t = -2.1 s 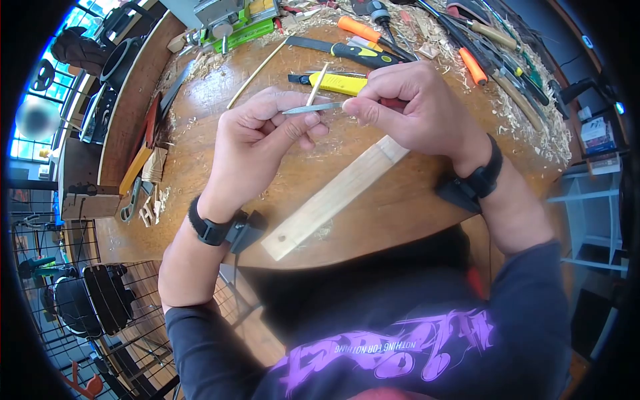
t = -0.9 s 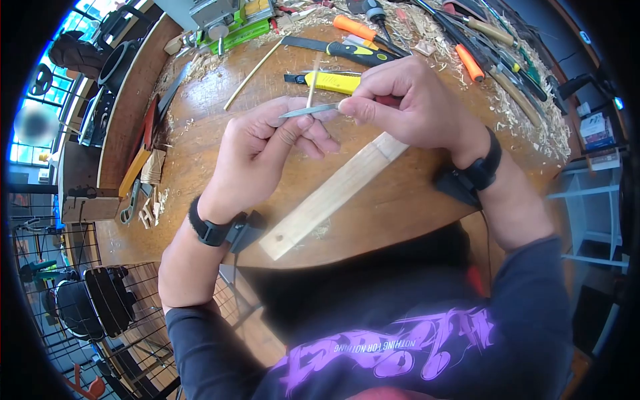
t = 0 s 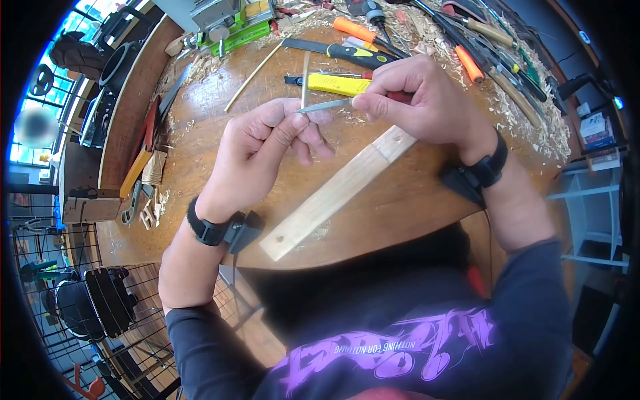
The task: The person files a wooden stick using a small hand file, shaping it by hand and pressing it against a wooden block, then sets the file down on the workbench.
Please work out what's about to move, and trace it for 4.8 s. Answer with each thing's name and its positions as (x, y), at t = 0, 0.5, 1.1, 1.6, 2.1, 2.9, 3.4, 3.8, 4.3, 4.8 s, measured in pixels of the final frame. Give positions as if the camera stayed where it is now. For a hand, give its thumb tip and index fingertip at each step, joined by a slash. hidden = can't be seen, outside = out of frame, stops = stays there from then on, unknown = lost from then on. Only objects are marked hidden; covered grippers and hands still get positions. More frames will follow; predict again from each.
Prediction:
short pointed wooden stick: (304, 83) (300, 84) (307, 83) (304, 87) (312, 92) (324, 87) (293, 75) (293, 77) (294, 73) (298, 78)
small red-handled metal file: (346, 102) (341, 100) (329, 106) (336, 106) (337, 110) (332, 111) (344, 98) (354, 87) (346, 93) (332, 100)
left hand: (301, 119)/(323, 119) (303, 116)/(317, 109) (307, 122)/(310, 111) (306, 122)/(309, 114) (306, 122)/(309, 115) (309, 123)/(315, 111) (301, 115)/(311, 108) (290, 109)/(308, 101) (290, 109)/(301, 102) (303, 116)/(309, 110)
right hand: (358, 108)/(365, 107) (358, 106)/(363, 104) (345, 114)/(358, 114) (351, 111)/(363, 110) (350, 115)/(370, 124) (349, 114)/(366, 121) (358, 103)/(368, 109) (366, 96)/(374, 104) (357, 99)/(364, 102) (347, 106)/(357, 107)

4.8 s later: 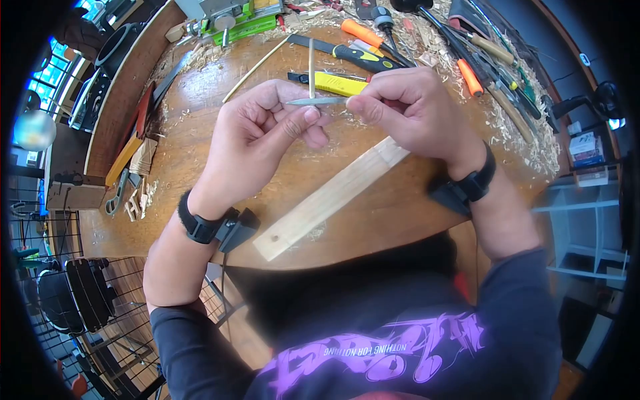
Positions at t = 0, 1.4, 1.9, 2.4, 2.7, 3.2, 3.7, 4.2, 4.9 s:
short pointed wooden stick: (311, 74) (313, 79) (317, 83) (318, 86) (317, 85) (320, 83) (319, 79) (311, 73) (303, 83)
left hand: (312, 113)/(318, 108) (315, 119)/(318, 114) (313, 121)/(315, 115) (313, 121)/(314, 116) (314, 121)/(315, 116) (316, 121)/(317, 115) (315, 122)/(318, 114) (308, 116)/(315, 109) (319, 126)/(314, 116)
right hand: (356, 108)/(363, 110) (355, 110)/(357, 113) (352, 113)/(363, 119) (354, 115)/(361, 120) (357, 113)/(360, 113) (362, 112)/(374, 118) (360, 112)/(364, 116) (362, 110)/(362, 110) (347, 118)/(349, 115)

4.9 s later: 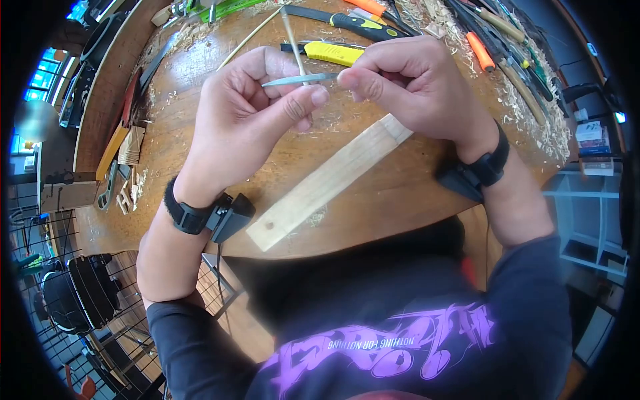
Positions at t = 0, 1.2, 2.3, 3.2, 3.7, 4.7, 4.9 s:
short pointed wooden stick: (295, 48) (324, 43) (275, 17) (260, 14) (268, 19) (245, 13) (246, 14)
small red-handled metal file: (331, 76) (336, 71) (365, 44) (390, 16) (390, 8) (359, 3) (360, 4)
left hand: (316, 96)/(309, 85) (315, 81)/(291, 84) (280, 58)/(291, 41) (270, 52)/(294, 43) (275, 52)/(295, 56) (258, 43)/(286, 43) (260, 44)/(289, 44)
right hand: (349, 87)/(351, 84) (347, 79)/(351, 81) (373, 44)/(382, 66) (395, 20)/(384, 59) (422, 7)/(395, 15) (374, 27)/(366, 20) (369, 33)/(364, 22)

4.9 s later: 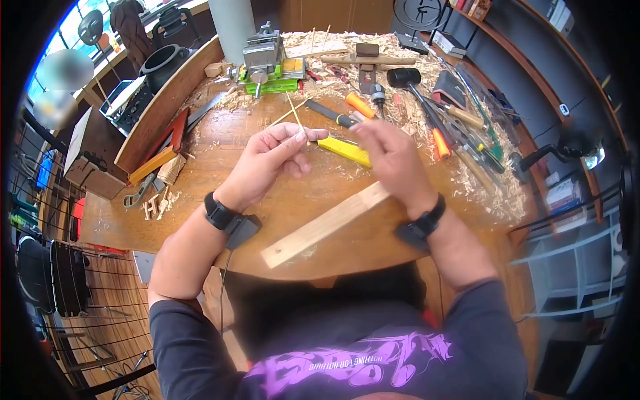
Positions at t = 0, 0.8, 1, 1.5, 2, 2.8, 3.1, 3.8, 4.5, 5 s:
short pointed wooden stick: (296, 114) (338, 142) (339, 144) (344, 144) (346, 144) (343, 148) (342, 151) (322, 127) (307, 122) (237, 133)
small red-handled metal file: (356, 121) (365, 126) (357, 123) (368, 122) (373, 119) (366, 118) (363, 123) (357, 124) (357, 127) (360, 128)
left hand: (300, 135)/(315, 139) (321, 161)/(325, 164) (323, 163)/(326, 166) (316, 151)/(317, 164) (300, 141)/(294, 148) (305, 145)/(293, 174) (313, 145)/(328, 143) (312, 149)/(321, 138) (303, 143)/(313, 138) (246, 170)/(255, 162)

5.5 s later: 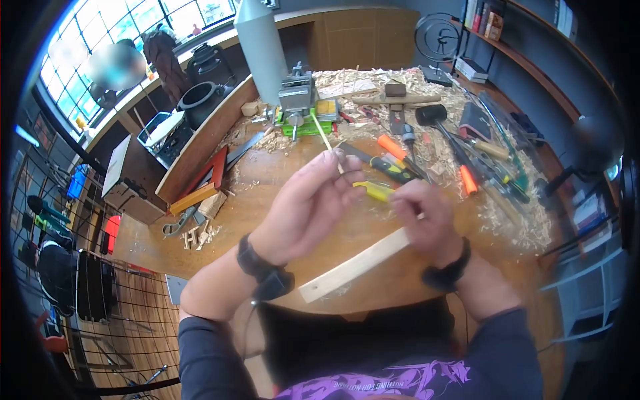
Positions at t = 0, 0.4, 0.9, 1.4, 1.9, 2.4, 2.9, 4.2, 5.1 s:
short pointed wooden stick: (327, 142) (370, 154) (352, 174) (351, 177) (368, 172) (369, 176) stops
small red-handled metal file: (390, 197) (384, 195) (401, 175) (395, 180) (389, 184) (392, 187) (391, 187) (394, 186) (398, 188)
left hand: (326, 156)/(341, 157) (369, 161)/(380, 160) (358, 169)/(363, 166) (354, 178)/(356, 169) (363, 180)/(369, 172) (365, 186)/(369, 178) (361, 185)/(364, 181) (362, 182)/(368, 184) (366, 184)/(366, 201)

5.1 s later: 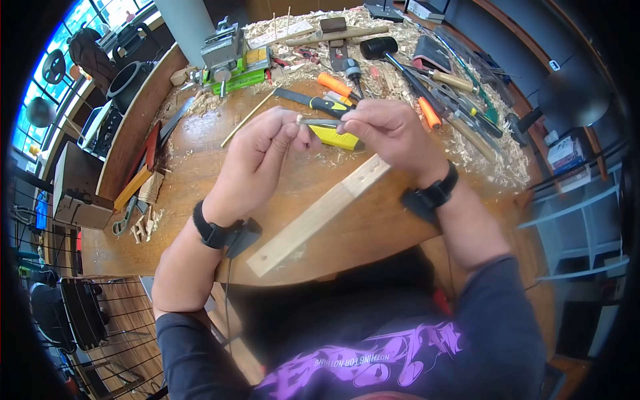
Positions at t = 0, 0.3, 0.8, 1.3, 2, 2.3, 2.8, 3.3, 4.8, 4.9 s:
short pointed wooden stick: (299, 119) (304, 123) (313, 126) (306, 124) (305, 124) (298, 119) (291, 114) (298, 111) (308, 121) (304, 119)
small red-handled metal file: (338, 124) (338, 126) (327, 129) (327, 128) (320, 129) (322, 125) (327, 122) (336, 114) (324, 126) (330, 124)
left hand: (294, 124)/(299, 146) (298, 132)/(305, 147) (308, 137)/(319, 136) (310, 141)/(312, 134) (306, 137)/(305, 132) (299, 133)/(300, 127) (297, 127)/(294, 121) (293, 121)/(306, 113) (302, 138)/(307, 130) (300, 135)/(304, 127)
right hand: (346, 129)/(342, 126) (345, 129)/(341, 128) (338, 135)/(334, 133) (338, 135)/(334, 131) (331, 135)/(329, 132) (335, 131)/(331, 129) (338, 129)/(335, 127) (345, 122)/(342, 119) (336, 132)/(333, 129) (339, 129)/(336, 127)

